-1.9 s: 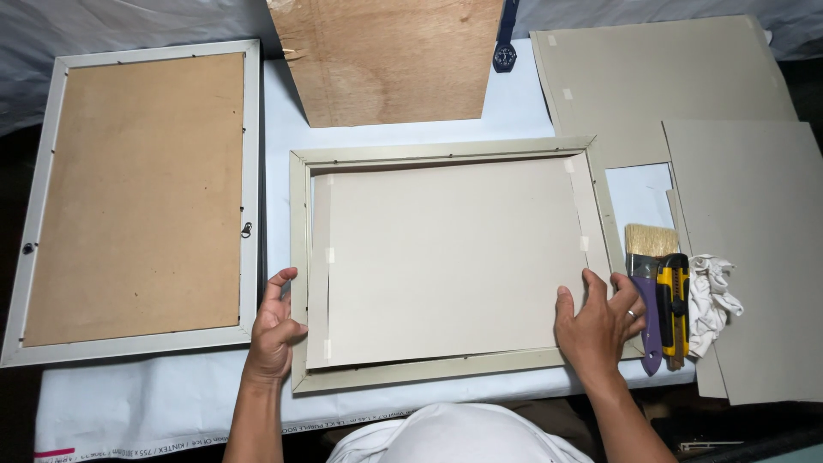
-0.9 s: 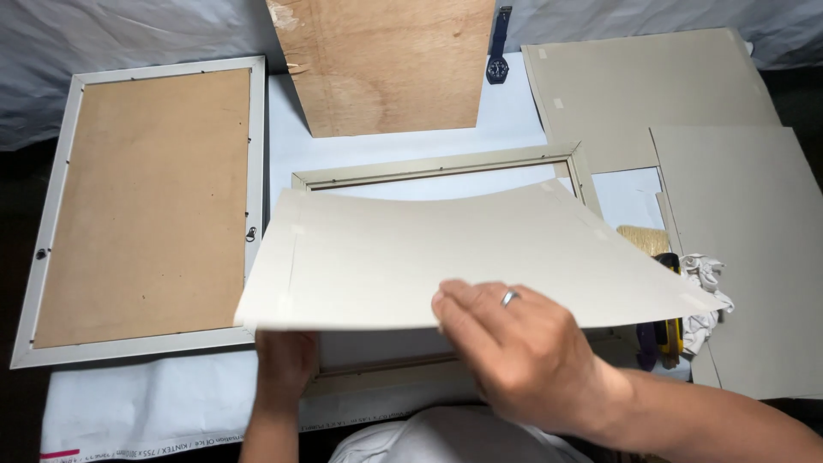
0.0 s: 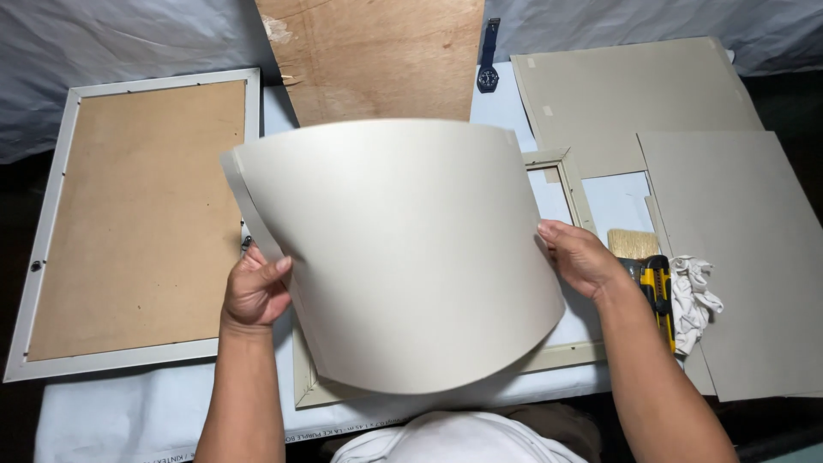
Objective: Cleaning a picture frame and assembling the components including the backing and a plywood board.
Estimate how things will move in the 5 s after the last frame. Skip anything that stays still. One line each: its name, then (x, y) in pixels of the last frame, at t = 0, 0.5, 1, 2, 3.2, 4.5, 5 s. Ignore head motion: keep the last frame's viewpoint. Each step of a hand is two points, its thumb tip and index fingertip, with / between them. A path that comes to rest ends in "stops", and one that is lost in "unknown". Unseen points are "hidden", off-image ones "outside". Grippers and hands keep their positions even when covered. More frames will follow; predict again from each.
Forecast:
taped light grey backing sheet: (411, 251) (440, 253) (446, 263) (443, 272) stops
plywood board: (375, 62) (375, 62) (375, 62) (375, 62) (375, 62) (358, 17) (345, 1)
left hand: (285, 265)/(281, 233) (309, 258)/(294, 234) (323, 267)/(300, 247) (316, 275)/(300, 252) (308, 288)/(292, 261) (282, 80)/(258, 55) (279, 72)/(244, 35)
right hand: (542, 226)/(533, 221) (583, 247)/(590, 235) (578, 260)/(589, 238) (579, 262)/(588, 239) (601, 260)/(605, 242) (461, 34)/(463, 14) (449, 27)/(447, 29)

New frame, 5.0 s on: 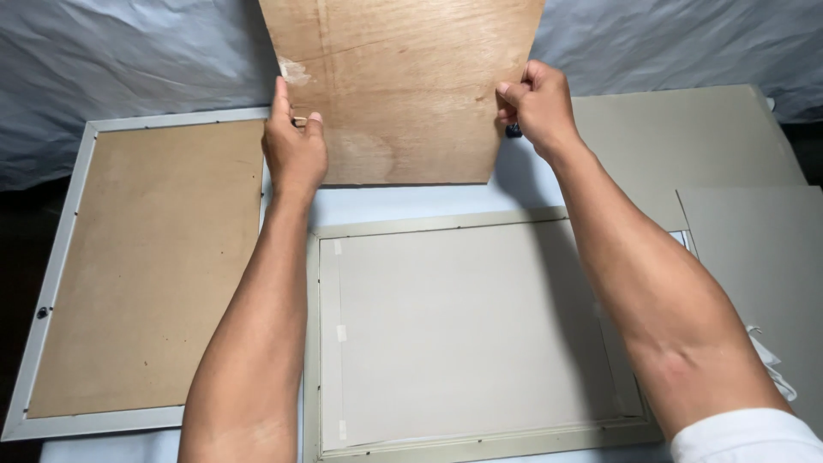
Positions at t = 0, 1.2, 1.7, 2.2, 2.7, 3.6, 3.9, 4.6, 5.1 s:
plywood board: (403, 75) (503, 380) (492, 363) (484, 361) (480, 355) (480, 357) (481, 357) (484, 358) (485, 348)
left hand: (311, 123)/(276, 82) (345, 417)/(323, 387) (346, 400)/(323, 372) (348, 396)/(318, 369) (348, 393)/(316, 368) (350, 392)/(317, 363) (352, 392)/(320, 365) (393, 313)/(363, 281) (341, 397)/(322, 363)
right hand: (504, 85)/(502, 87) (666, 411)/(678, 373) (650, 389)/(661, 352) (637, 384)/(656, 353) (633, 381)/(649, 352) (595, 266)/(610, 241) stops

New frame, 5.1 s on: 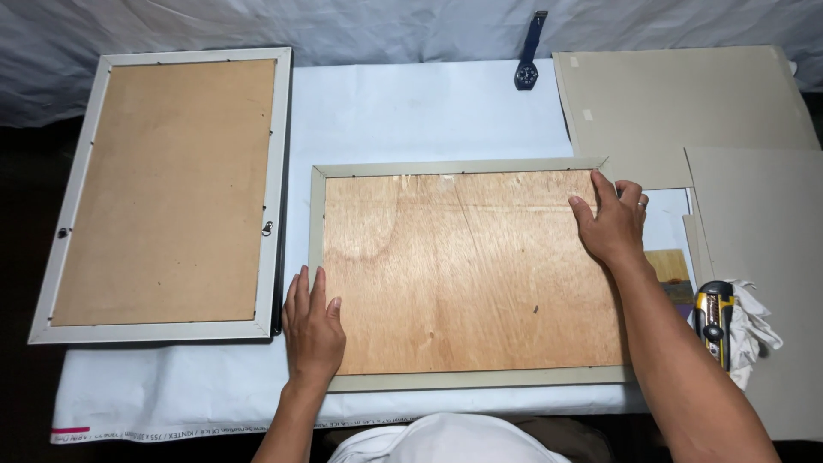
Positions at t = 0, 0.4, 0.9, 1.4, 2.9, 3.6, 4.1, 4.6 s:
left hand: (336, 302)/(320, 271) (335, 315)/(315, 283) (416, 324)/(396, 284) (435, 394)/(439, 386) (452, 413)/(472, 372) (371, 323)/(337, 286) (374, 328)/(319, 290) (335, 331)/(312, 295)
right hand: (576, 199)/(598, 176) (576, 246)/(599, 208) (461, 336)/(466, 288) (486, 368)/(478, 321) (491, 365)/(490, 355) (578, 301)/(607, 267) (584, 302)/(625, 267) (582, 286)/(613, 252)

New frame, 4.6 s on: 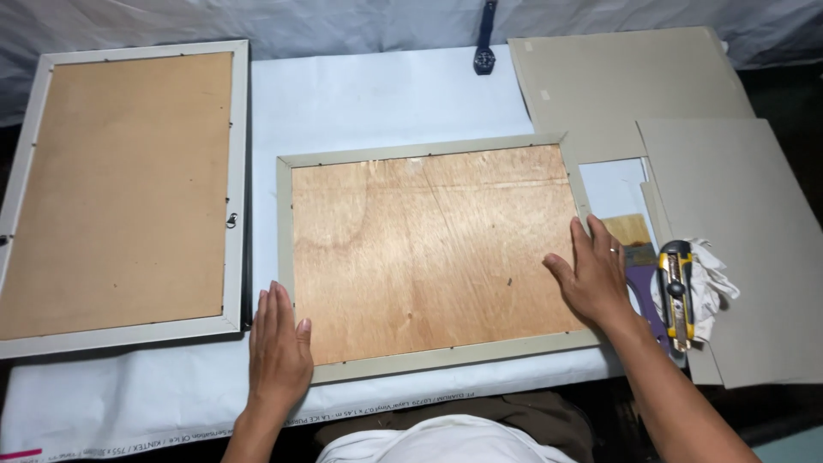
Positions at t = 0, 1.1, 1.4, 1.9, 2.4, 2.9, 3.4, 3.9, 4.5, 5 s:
left hand: (304, 322)/(278, 288) (292, 318)/(277, 314) (295, 325)/(273, 303) (297, 336)/(272, 318) (370, 296)/(338, 260) (424, 175)/(409, 147) (425, 178)/(409, 150) (323, 176)/(315, 151) (315, 175)/(307, 146) (292, 192)/(282, 201)
right hand: (549, 258)/(576, 223) (542, 253)/(571, 218) (545, 250)/(575, 217) (541, 245)/(571, 216) (479, 291)/(497, 244) (420, 178)/(433, 141) (423, 182)/(433, 147) (521, 163)/(539, 138) (523, 161)/(542, 135) (578, 168)/(584, 172)

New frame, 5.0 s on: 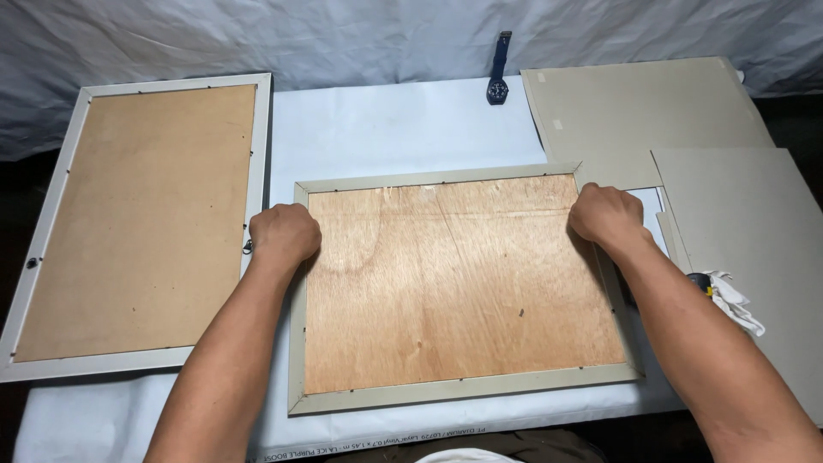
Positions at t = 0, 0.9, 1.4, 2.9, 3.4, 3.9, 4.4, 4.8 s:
left hand: (305, 226)/(295, 234) (305, 228)/(295, 239) (302, 330)/(295, 348) (358, 398)/(358, 395) (342, 393)/(353, 398) (443, 391)/(444, 380) (462, 390)/(456, 399) (339, 342)/(332, 337)
right hand: (584, 210)/(591, 212) (583, 209)/(590, 208) (624, 317)/(627, 330) (587, 370)/(587, 370) (585, 367)/(587, 371) (487, 392)/(488, 386) (466, 391)/(472, 395) (582, 323)/(586, 318)

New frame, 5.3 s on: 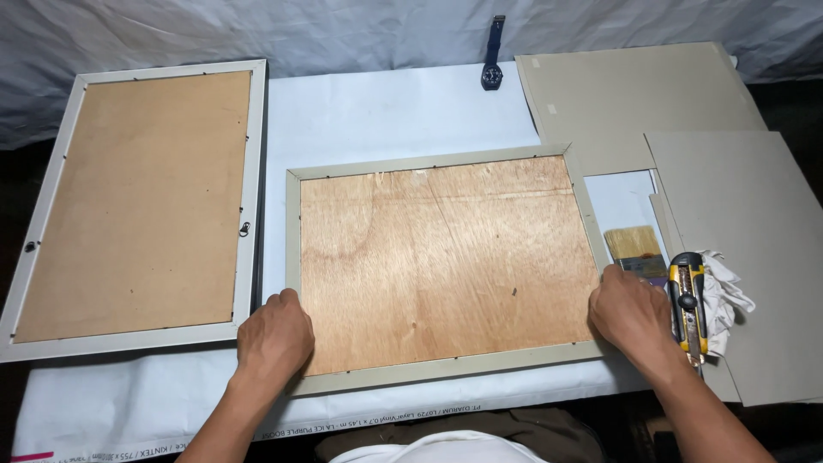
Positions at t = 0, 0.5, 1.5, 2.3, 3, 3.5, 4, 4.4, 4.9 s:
left hand: (292, 313)/(290, 319) (295, 310)/(291, 316) (315, 175)/(328, 182) (401, 172)/(414, 182) (274, 207)/(269, 202) (296, 213)/(292, 215) (297, 207)/(294, 212) (294, 209)/(294, 220) (288, 302)/(282, 312)
right hand: (608, 289)/(615, 296) (617, 281)/(622, 287) (532, 154)/(524, 162) (434, 169)/(421, 176) (592, 174)/(588, 175) (568, 195)/(581, 190) (576, 178)/(580, 183) (572, 182)/(575, 189) (603, 268)/(609, 279)

